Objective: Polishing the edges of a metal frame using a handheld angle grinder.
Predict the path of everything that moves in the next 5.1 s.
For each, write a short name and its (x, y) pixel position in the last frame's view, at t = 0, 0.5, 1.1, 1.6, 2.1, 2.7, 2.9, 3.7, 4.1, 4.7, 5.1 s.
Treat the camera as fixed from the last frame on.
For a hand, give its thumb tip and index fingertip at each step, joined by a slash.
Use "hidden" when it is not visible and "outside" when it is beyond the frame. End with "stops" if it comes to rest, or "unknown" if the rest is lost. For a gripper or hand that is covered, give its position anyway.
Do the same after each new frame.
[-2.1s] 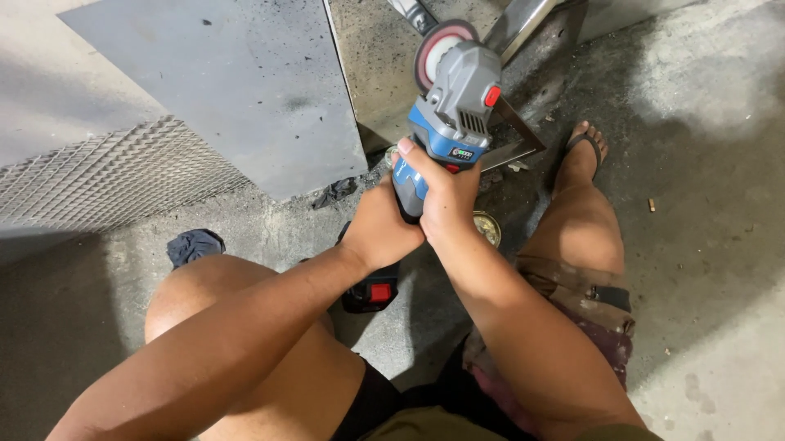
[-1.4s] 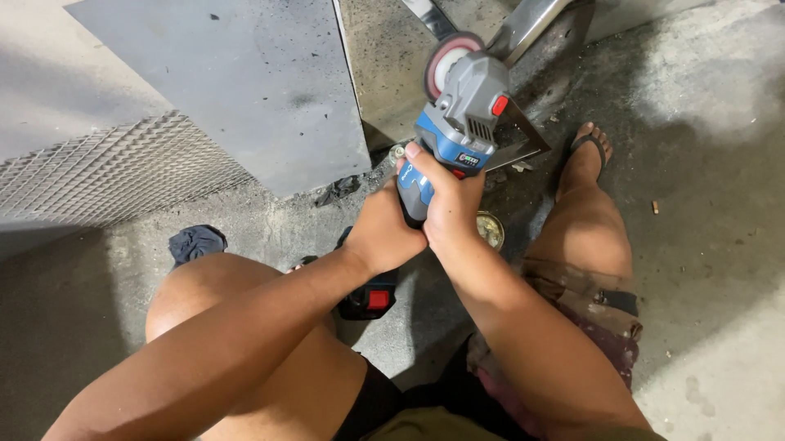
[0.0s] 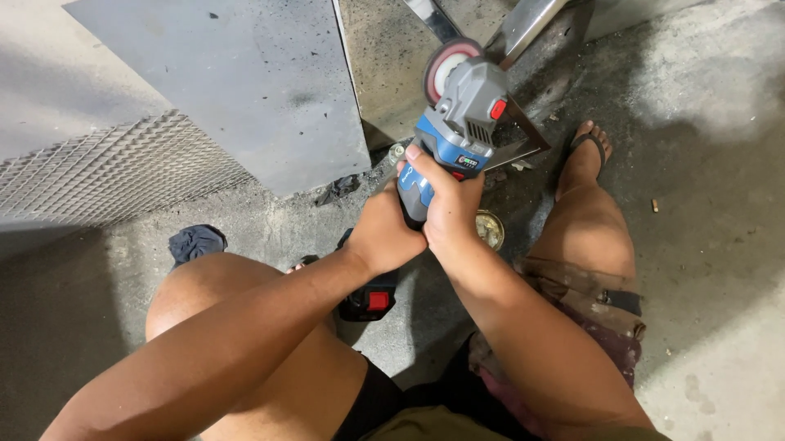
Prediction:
blue and gray cordless angle grinder: (442, 148) (439, 144) (469, 132) (475, 136) (457, 128) (457, 130) (455, 127) (443, 138) stops
left hand: (431, 224)/(410, 195) (431, 226)/(407, 196) (445, 213)/(419, 183) (438, 224)/(423, 185) (429, 220)/(414, 179) (439, 223)/(407, 177) (448, 222)/(418, 178) (446, 209)/(422, 178) (446, 209)/(420, 179) (446, 212)/(419, 185) (453, 205)/(423, 178)
right hand: (411, 143)/(431, 138) (403, 142)/(425, 137) (435, 120)/(449, 127) (440, 128)/(462, 131) (422, 120)/(451, 122) (422, 128)/(441, 124) (423, 123)/(441, 119) (398, 134)/(434, 108) (399, 138)/(436, 110) (398, 149)/(446, 113) (391, 145)/(439, 104)

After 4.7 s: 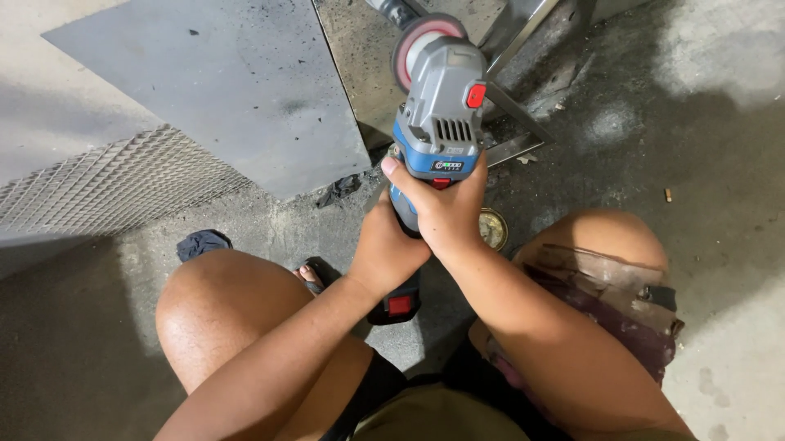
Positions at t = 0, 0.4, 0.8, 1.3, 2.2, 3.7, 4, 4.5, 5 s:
left hand: (439, 229)/(412, 198) (446, 223)/(415, 191) (446, 227)/(416, 192) (449, 224)/(415, 190) (446, 224)/(409, 181) (433, 222)/(401, 181) (435, 225)/(402, 182) (439, 229)/(405, 185) (442, 231)/(407, 187)
right hand: (384, 166)/(435, 124) (376, 164)/(426, 117) (386, 162)/(436, 127) (377, 166)/(421, 128) (399, 152)/(432, 130) (403, 156)/(442, 132) (404, 155)/(430, 138) (401, 157)/(438, 138) (385, 166)/(427, 140)

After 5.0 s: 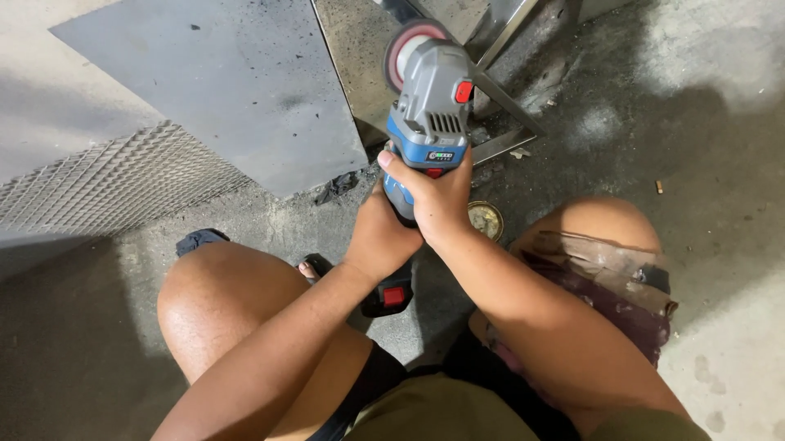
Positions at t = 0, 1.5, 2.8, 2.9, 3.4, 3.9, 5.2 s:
blue and gray cordless angle grinder: (422, 148) (432, 146) (438, 142) (441, 143) (438, 139) (436, 135) (430, 143)
left hand: (434, 221)/(399, 180) (428, 218)/(388, 171) (422, 217)/(393, 173) stops
right hand: (376, 156)/(416, 131) (389, 145)/(424, 128) (399, 138)/(431, 128) (404, 136)/(433, 130) (396, 133)/(424, 124) (387, 132)/(424, 116) (384, 138)/(424, 123)

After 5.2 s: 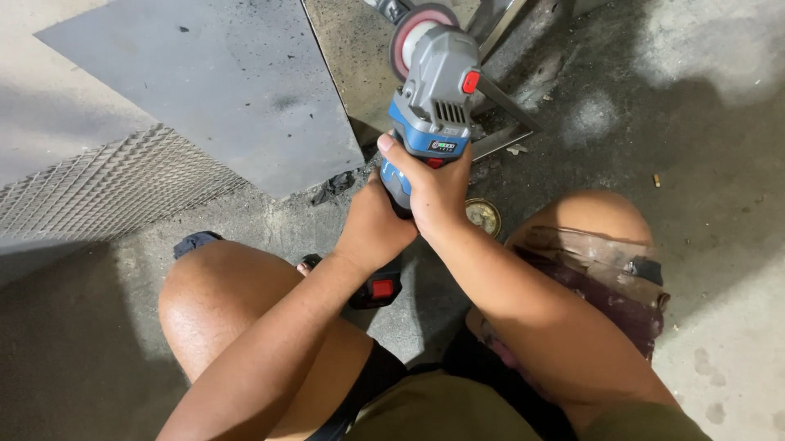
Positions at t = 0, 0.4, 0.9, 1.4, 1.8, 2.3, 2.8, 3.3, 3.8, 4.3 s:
right hand: (376, 133)/(417, 117) (388, 132)/(418, 122) (390, 135)/(418, 128) (393, 130)/(430, 121) (392, 132)/(437, 123) (375, 136)/(427, 112) (380, 139)/(418, 117) (366, 146)/(404, 119) (361, 146)/(399, 113) (375, 140)/(411, 119)

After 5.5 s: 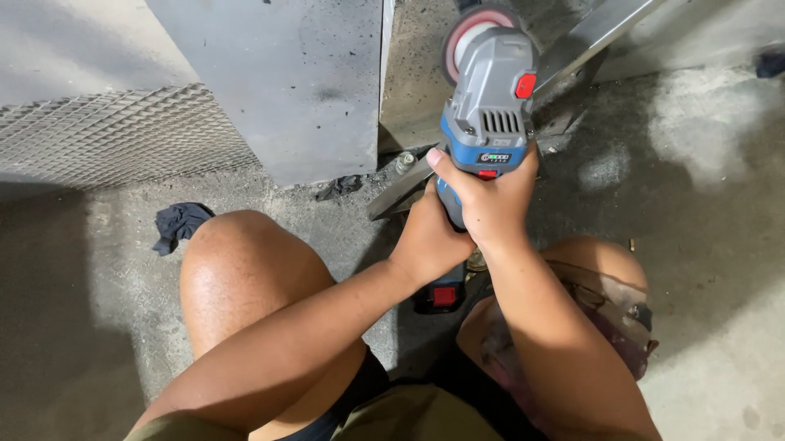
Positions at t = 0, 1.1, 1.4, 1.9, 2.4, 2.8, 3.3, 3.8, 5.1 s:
blue and gray cordless angle grinder: (478, 149) (479, 154) (472, 142) (466, 147) (469, 155) (465, 139) (468, 146) (468, 142) (478, 169)
left hand: (485, 225)/(455, 186) (487, 222)/(454, 179) (486, 212)/(453, 174) (480, 214)/(449, 181) (478, 221)/(448, 185) (480, 209)/(450, 176) (480, 213)/(456, 182) (482, 211)/(450, 178) (487, 240)/(459, 206)
right hand: (432, 159)/(493, 117) (432, 161)/(489, 123) (422, 151)/(482, 102) (417, 153)/(473, 105) (423, 161)/(477, 121) (415, 148)/(474, 100) (421, 154)/(477, 110) (418, 150)/(475, 106) (435, 174)/(487, 146)

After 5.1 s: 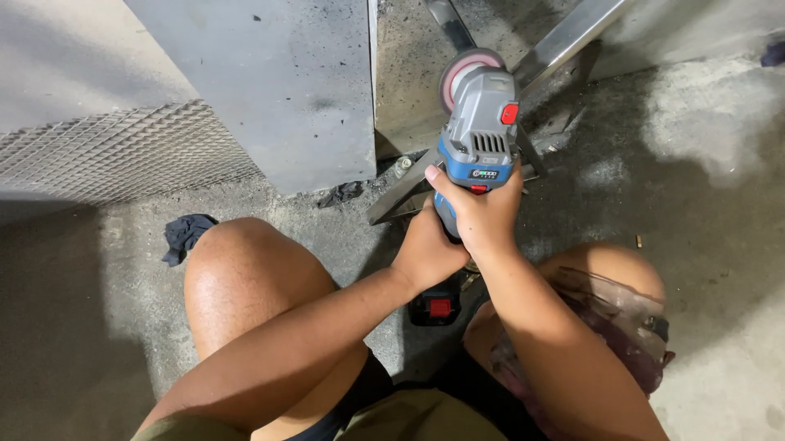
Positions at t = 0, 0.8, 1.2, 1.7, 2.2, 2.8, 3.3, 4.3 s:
blue and gray cordless angle grinder: (469, 167) (461, 155) (458, 147) (453, 148) (446, 136) (453, 143) (471, 171) (482, 168)
left hand: (480, 238)/(453, 205) (472, 227)/(442, 187) (476, 217)/(444, 181) (469, 219)/(441, 186) (470, 209)/(438, 170) (469, 214)/(440, 180) (471, 243)/(447, 207) (468, 252)/(443, 206)
right hand: (424, 173)/(477, 143) (414, 162)/(468, 123) (405, 154)/(465, 110) (403, 155)/(461, 109) (396, 146)/(455, 95) (403, 151)/(463, 105) (436, 176)/(478, 155) (454, 158)/(479, 156)

